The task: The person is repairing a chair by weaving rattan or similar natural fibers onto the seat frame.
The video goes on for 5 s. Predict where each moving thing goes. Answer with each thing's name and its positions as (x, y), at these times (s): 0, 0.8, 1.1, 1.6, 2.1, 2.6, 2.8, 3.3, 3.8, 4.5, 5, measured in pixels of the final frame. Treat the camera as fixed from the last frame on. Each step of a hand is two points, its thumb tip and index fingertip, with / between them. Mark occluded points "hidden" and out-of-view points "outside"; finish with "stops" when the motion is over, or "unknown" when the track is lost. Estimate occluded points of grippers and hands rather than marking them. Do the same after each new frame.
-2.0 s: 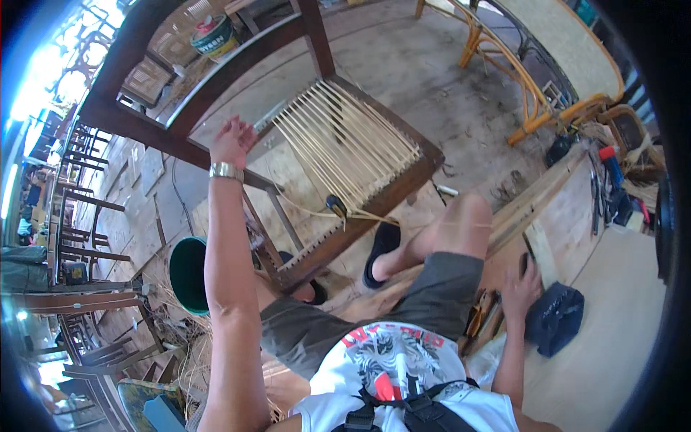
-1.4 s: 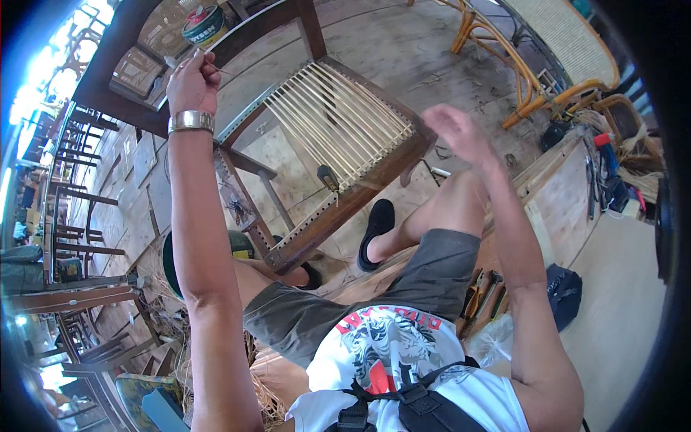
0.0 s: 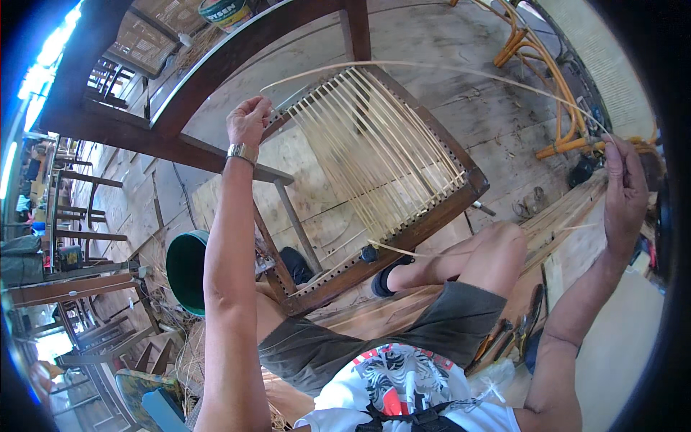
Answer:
long rattan strand: (475, 71) (488, 117) (490, 91) (483, 93) (481, 117) (482, 126) (483, 140) (477, 142) (457, 152) (452, 109) (451, 104)
left hand: (265, 99)/(266, 101) (255, 112)/(252, 109) (265, 98)/(263, 94) (274, 101)/(270, 98) (275, 102)/(270, 100) (281, 109)/(275, 106) (287, 113)/(282, 108) (281, 100)/(278, 98) (222, 136)/(215, 117) (271, 269)/(306, 265) (298, 248)/(310, 243)
right hand: (611, 151)/(605, 132) (639, 200)/(634, 195) unknown

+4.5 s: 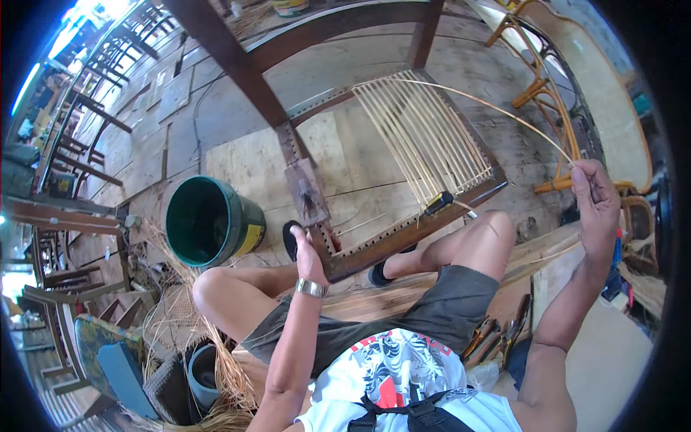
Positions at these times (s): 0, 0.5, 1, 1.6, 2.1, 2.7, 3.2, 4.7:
long rattan strand: (497, 108) (497, 104) (483, 117) (485, 106) (499, 229) (468, 206) (374, 179) (332, 129)
black and yellow screwdriver: (437, 203) (437, 203) (437, 203) (437, 203) (437, 203) (437, 203) (437, 203) (450, 217)
left hand: (292, 225)/(327, 228) (316, 216)/(327, 215) (346, 129)/(344, 121) (299, 212)/(290, 212) (354, 131)/(352, 119) (333, 166)/(319, 153) (371, 200)/(359, 197) (332, 134)/(339, 139)
right hand: (576, 170)/(572, 171) (608, 172)/(606, 167) (607, 186)/(608, 183) (540, 147)/(536, 128) (546, 157)/(550, 114) (483, 158)/(477, 139) (479, 182)/(475, 173) (442, 259)/(438, 220)

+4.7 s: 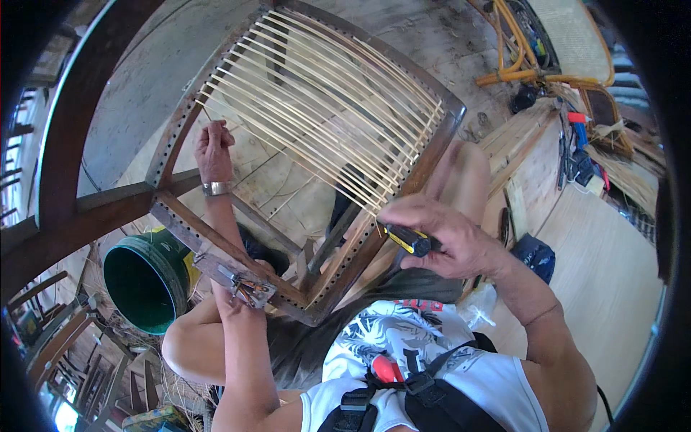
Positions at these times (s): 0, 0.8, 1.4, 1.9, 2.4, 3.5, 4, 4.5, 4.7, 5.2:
long rattan strand: (207, 114) (209, 113) (221, 115) (223, 113) (224, 114) (184, 276) (156, 373) (218, 374) (209, 383) (159, 381)
black and yellow screwdriver: (407, 238) (410, 240) (292, 47) (233, 31) (182, 42) (172, 79) stops
left hand: (211, 122)/(222, 121) (211, 121)/(222, 123) (219, 123)/(231, 125) (225, 123)/(236, 126) (226, 123)/(236, 125) (180, 322)/(189, 322) outside/(156, 430) (175, 400)/(171, 393) (165, 426)/(158, 422) (121, 421)/(124, 421)
right hand: (406, 255)/(387, 216) (390, 244)/(396, 217) (312, 33)/(305, 37) (228, 26)/(242, 27) (176, 55)/(202, 37) (410, 67)/(379, 50) (292, 328)/(271, 310) (272, 345)/(269, 341) (279, 335)/(275, 331) (285, 340)/(267, 335)

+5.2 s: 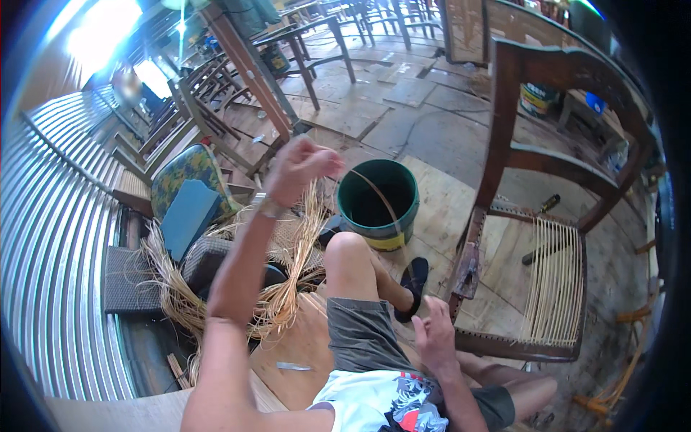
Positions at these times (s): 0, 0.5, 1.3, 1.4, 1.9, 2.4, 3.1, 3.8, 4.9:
long rattan strand: (391, 211) (469, 249) (499, 260) (500, 260) (503, 260) (502, 266) (501, 274) stops
left hand: (326, 152)/(321, 155) (455, 258)/(456, 259) (505, 230)/(506, 230) (510, 232)/(512, 232) (512, 231)/(516, 227) (510, 229)/(513, 226) (512, 229)/(514, 229) (512, 229)/(518, 228) (511, 231)/(512, 226)
right hand: (421, 317)/(425, 303) (575, 372)/(582, 364) (545, 392)/(558, 386) stops

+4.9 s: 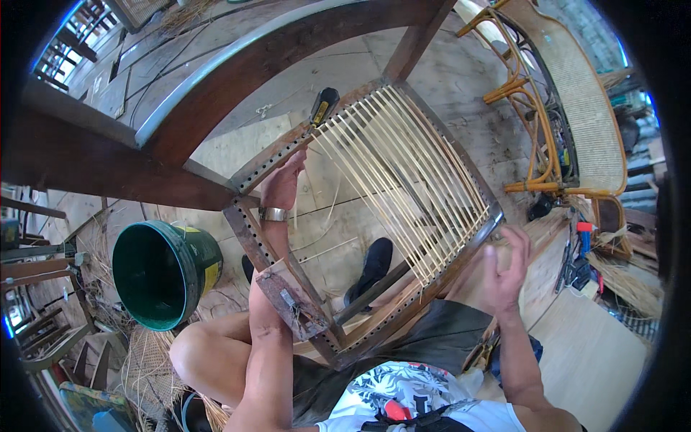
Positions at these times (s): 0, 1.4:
long rattan strand: (335, 200) (501, 159)

